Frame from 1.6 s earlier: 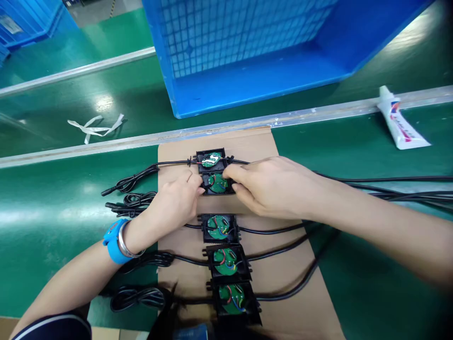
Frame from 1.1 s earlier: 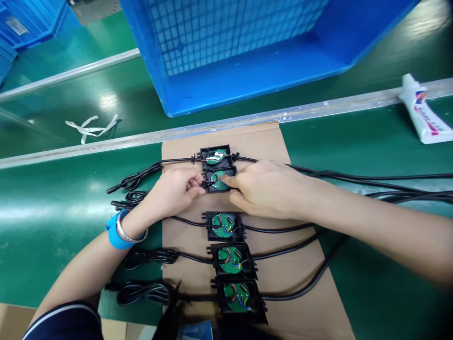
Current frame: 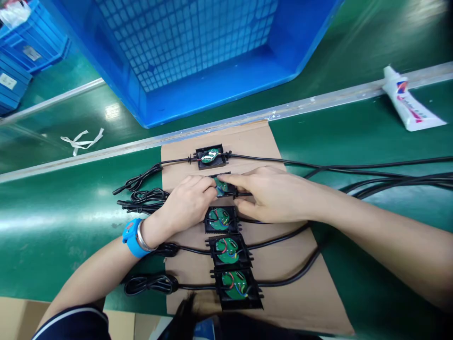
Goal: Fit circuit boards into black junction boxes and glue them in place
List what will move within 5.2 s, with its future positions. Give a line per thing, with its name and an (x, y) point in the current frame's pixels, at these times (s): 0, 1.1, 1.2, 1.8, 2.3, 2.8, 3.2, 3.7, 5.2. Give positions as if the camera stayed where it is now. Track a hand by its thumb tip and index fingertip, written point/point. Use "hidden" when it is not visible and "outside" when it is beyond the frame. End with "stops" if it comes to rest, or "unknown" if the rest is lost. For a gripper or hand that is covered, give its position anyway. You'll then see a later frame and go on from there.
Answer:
black junction box with circuit board and cables: (222, 186) (226, 182) (223, 186) (225, 183) (225, 183) (218, 196) stops
left hand: (212, 196)/(214, 195) (214, 196)/(226, 194) (215, 195)/(228, 190) (213, 199)/(226, 187) (215, 196)/(226, 183) (195, 181)/(206, 167) (181, 161)/(184, 165) (190, 161)/(188, 164) (188, 167)/(192, 170)
right hand: (239, 199)/(224, 187) (241, 184)/(239, 188) (241, 183)/(241, 187) (242, 178)/(232, 181) (239, 179)/(231, 178) (233, 170)/(229, 168) (241, 151)/(225, 150) (220, 155)/(216, 160) (215, 170)/(212, 171)

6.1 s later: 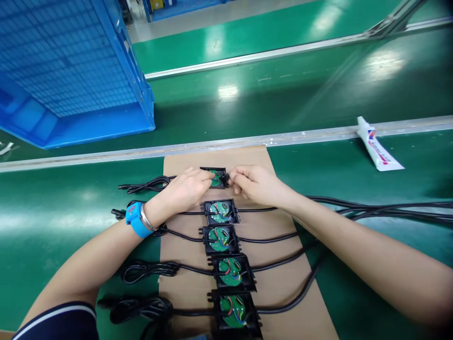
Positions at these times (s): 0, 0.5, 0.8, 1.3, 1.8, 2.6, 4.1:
black junction box with circuit board and cables: (231, 271) (231, 271) (231, 271) (231, 271) (231, 271) (231, 271) (231, 261)
left hand: (204, 186)/(210, 185) (206, 186)/(209, 183) (207, 186)/(210, 184) (207, 188)/(217, 182) (207, 189)/(221, 179) (195, 179)/(194, 184) (166, 316)/(167, 270)
right hand: (232, 176)/(232, 187) (231, 174)/(233, 186) (233, 182)/(232, 188) (230, 176)/(229, 176) (230, 176)/(226, 179) (204, 191)/(207, 188) (282, 297)/(275, 270)

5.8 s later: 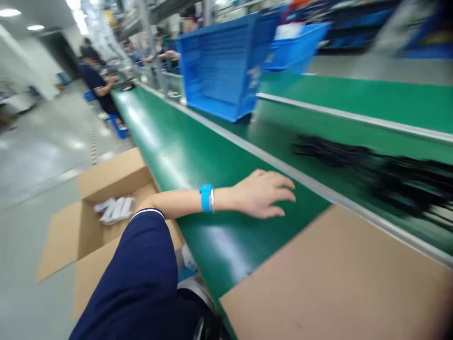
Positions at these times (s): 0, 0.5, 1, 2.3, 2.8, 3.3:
white wrapped packet: (103, 207) (103, 207) (103, 207) (103, 207) (107, 206) (141, 187)
white wrapped packet: (127, 208) (127, 208) (134, 212) (185, 185) (180, 186) (180, 186)
white wrapped packet: (118, 209) (118, 209) (123, 213) (175, 177) stops
white wrapped packet: (110, 211) (110, 213) (110, 215) (166, 169) (174, 163) (174, 163)
black plastic box shell: hidden (151, 210) (151, 210) hidden hidden (195, 197)
left hand: (273, 206)/(283, 196) (129, 218)/(115, 208) (140, 212)/(130, 207) (195, 195)/(197, 172) (116, 208)/(112, 205) (149, 184)/(149, 171)

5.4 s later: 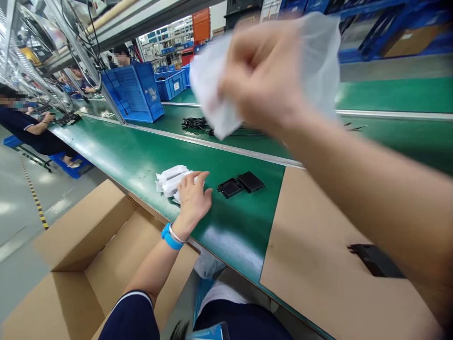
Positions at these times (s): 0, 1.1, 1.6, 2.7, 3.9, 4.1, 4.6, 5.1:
white wrapped packet: (185, 187) (204, 168) hidden hidden hidden hidden hidden hidden
white wrapped packet: (176, 183) (176, 183) (178, 182) (184, 198) (203, 163) hidden hidden hidden
white wrapped packet: (171, 175) (171, 175) (171, 175) (171, 175) (171, 175) (171, 175) (170, 184) (168, 176)
bunch of white wrapping sheets: (265, 76) (226, 127) (233, 144) (232, 160) (224, 92) (229, 130) (231, 154) (212, 170)
left hand: (210, 190)/(209, 174) (209, 187)/(196, 167) (183, 189)/(181, 178) (183, 210)/(177, 203) (201, 203)/(200, 195) (178, 187)/(172, 174) (175, 183)/(173, 185) unknown
right hand: (202, 121)/(214, 127) (205, 77)/(209, 80) (196, 144)/(199, 147) (176, 187)/(181, 185) (181, 90)/(184, 97) (183, 152)/(182, 154) (179, 184)/(177, 180) (162, 142)/(166, 146)

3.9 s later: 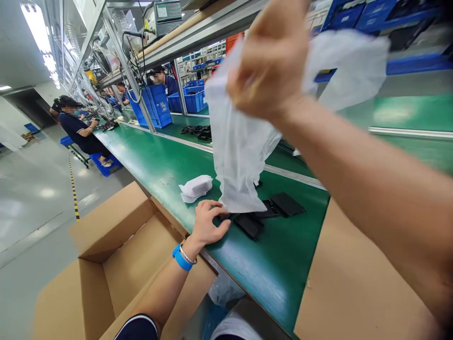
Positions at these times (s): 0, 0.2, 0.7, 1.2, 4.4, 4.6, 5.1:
bunch of white wrapping sheets: (265, 109) (265, 146) (263, 171) (242, 186) outside hidden hidden
black plastic box shell: (248, 225) (248, 225) (248, 225) (248, 225) (248, 225) (248, 225) (262, 228)
left hand: (224, 218)/(224, 210) (201, 197)/(196, 184) (197, 193)/(195, 194) unknown
right hand: (220, 106)/(221, 112) (211, 163)/(210, 165) (202, 195)/(200, 190) (192, 152)/(196, 156) (336, 267)/(319, 253) (285, 210)/(280, 198) (292, 204)/(287, 192)

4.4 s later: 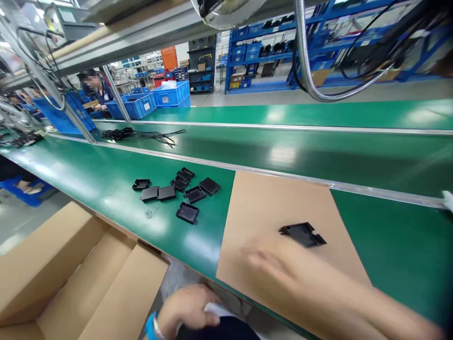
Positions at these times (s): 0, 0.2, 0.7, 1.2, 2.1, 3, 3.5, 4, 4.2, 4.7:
black plastic box shell: (210, 186) (206, 187) (209, 183) (191, 168) (357, 259) hidden hidden hidden hidden hidden
black plastic box shell: (195, 195) (195, 195) (196, 195) (170, 196) (261, 158) (266, 173) (283, 174) (315, 175) (335, 176) (335, 176)
black plastic box shell: (188, 212) (188, 212) (196, 213) (162, 212) (257, 171) (260, 187) (280, 189) (316, 191) (341, 193) (341, 193)
black plastic box shell: (185, 175) (185, 175) (185, 175) (185, 176) (325, 234) hidden hidden hidden hidden hidden
black plastic box shell: (180, 183) (180, 183) (180, 183) (180, 183) (297, 215) hidden hidden hidden hidden hidden
black plastic box shell: (302, 235) (302, 235) (302, 235) (302, 235) (302, 235) (318, 208) hidden hidden hidden hidden
left hand: (222, 334)/(230, 323) (193, 243)/(208, 239) (195, 206)/(194, 205) (161, 197)/(162, 194) (259, 163)/(257, 164) (280, 179)/(268, 177) unknown
right hand: (230, 223)/(225, 218) (208, 194)/(205, 186) (213, 189)/(211, 181) (191, 165)/(195, 162) (313, 229)/(310, 234) (321, 230)/(316, 227) unknown

